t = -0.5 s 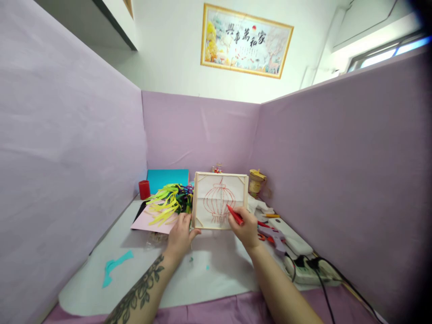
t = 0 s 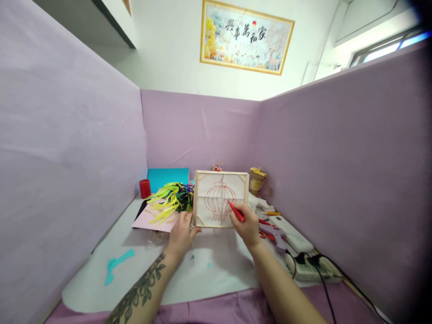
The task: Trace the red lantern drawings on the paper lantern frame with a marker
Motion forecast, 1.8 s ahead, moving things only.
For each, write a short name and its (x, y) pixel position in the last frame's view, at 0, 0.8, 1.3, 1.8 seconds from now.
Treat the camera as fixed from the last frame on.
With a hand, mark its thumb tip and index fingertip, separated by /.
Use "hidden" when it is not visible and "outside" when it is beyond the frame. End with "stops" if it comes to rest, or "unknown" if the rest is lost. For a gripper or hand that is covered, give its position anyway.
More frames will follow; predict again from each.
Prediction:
red marker: (236, 212) (230, 266) hidden hidden
right hand: (234, 212)/(233, 211) (228, 265)/(223, 257) unknown

